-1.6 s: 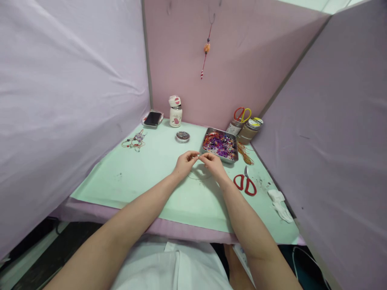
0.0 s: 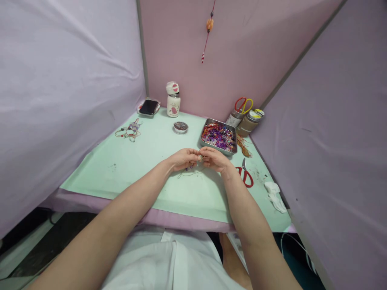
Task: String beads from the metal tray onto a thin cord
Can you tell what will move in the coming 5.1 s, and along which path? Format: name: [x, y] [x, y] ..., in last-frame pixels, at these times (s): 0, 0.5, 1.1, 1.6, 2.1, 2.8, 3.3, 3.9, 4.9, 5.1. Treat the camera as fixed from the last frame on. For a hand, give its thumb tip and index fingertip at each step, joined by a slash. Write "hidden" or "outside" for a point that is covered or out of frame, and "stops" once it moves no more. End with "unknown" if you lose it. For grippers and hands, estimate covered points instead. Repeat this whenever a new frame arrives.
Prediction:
left hand: [203, 159]/[202, 157] [201, 158]/[200, 157] [199, 152]/[196, 151] [197, 150]/[194, 149] [197, 155]/[197, 149] [196, 151]/[194, 147] [196, 152]/[193, 146] [198, 161]/[197, 150] [197, 151]/[193, 144] [197, 150]/[193, 144]

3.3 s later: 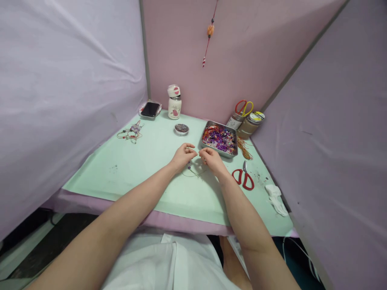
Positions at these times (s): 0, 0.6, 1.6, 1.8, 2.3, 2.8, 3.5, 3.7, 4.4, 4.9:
left hand: [197, 154]/[194, 148] [199, 163]/[198, 152] [198, 153]/[194, 147] stops

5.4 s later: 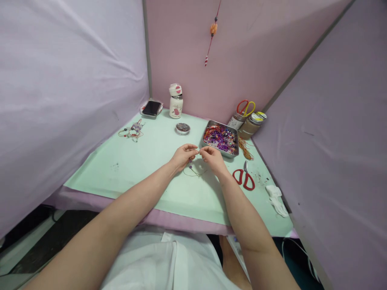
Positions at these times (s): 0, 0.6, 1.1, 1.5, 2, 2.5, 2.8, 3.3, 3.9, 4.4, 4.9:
left hand: [200, 152]/[197, 148] [200, 151]/[197, 149] [196, 149]/[194, 145] [197, 149]/[195, 146] [199, 150]/[197, 147] [200, 151]/[199, 148] [200, 152]/[199, 150] [199, 151]/[197, 148] [200, 150]/[199, 150] [199, 149]/[196, 151] [193, 147]/[192, 148]

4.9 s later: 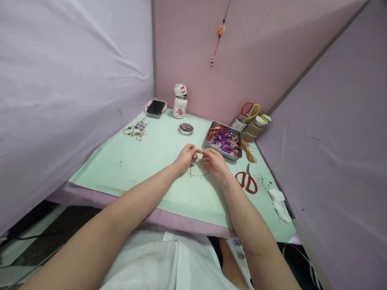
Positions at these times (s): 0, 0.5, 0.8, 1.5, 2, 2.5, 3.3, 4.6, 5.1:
left hand: [196, 148]/[195, 149] [202, 150]/[196, 148] [200, 154]/[196, 148] [197, 155]/[196, 149] [198, 159]/[200, 153] [199, 156]/[195, 148] [201, 154]/[197, 147] stops
right hand: [203, 151]/[205, 152] [203, 151]/[206, 152] [203, 151]/[206, 153] [203, 154]/[202, 156] [201, 158]/[201, 161] [204, 155]/[204, 157] [204, 154]/[203, 156] [204, 154]/[203, 155] [200, 156]/[200, 158]

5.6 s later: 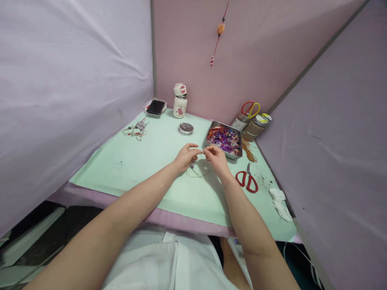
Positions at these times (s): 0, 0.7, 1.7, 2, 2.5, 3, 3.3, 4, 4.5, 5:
left hand: [202, 151]/[197, 146] [200, 150]/[195, 145] [201, 151]/[195, 145] [200, 150]/[195, 145] [201, 150]/[195, 145] [203, 151]/[200, 147] [204, 152]/[204, 149] [203, 152]/[200, 149] [204, 153]/[203, 149] [205, 153]/[203, 151]

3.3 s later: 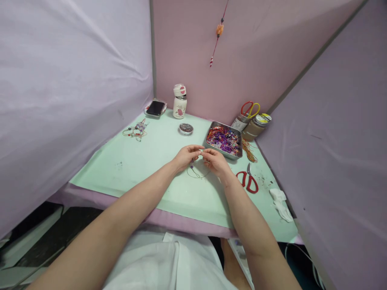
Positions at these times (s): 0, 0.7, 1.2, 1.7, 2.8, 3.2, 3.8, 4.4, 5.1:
left hand: [203, 153]/[204, 149] [203, 152]/[200, 149] [204, 153]/[203, 149] [205, 153]/[203, 151] [202, 149]/[199, 151] [201, 150]/[198, 150] [199, 155]/[199, 146] [198, 157]/[199, 146] [200, 155]/[194, 145]

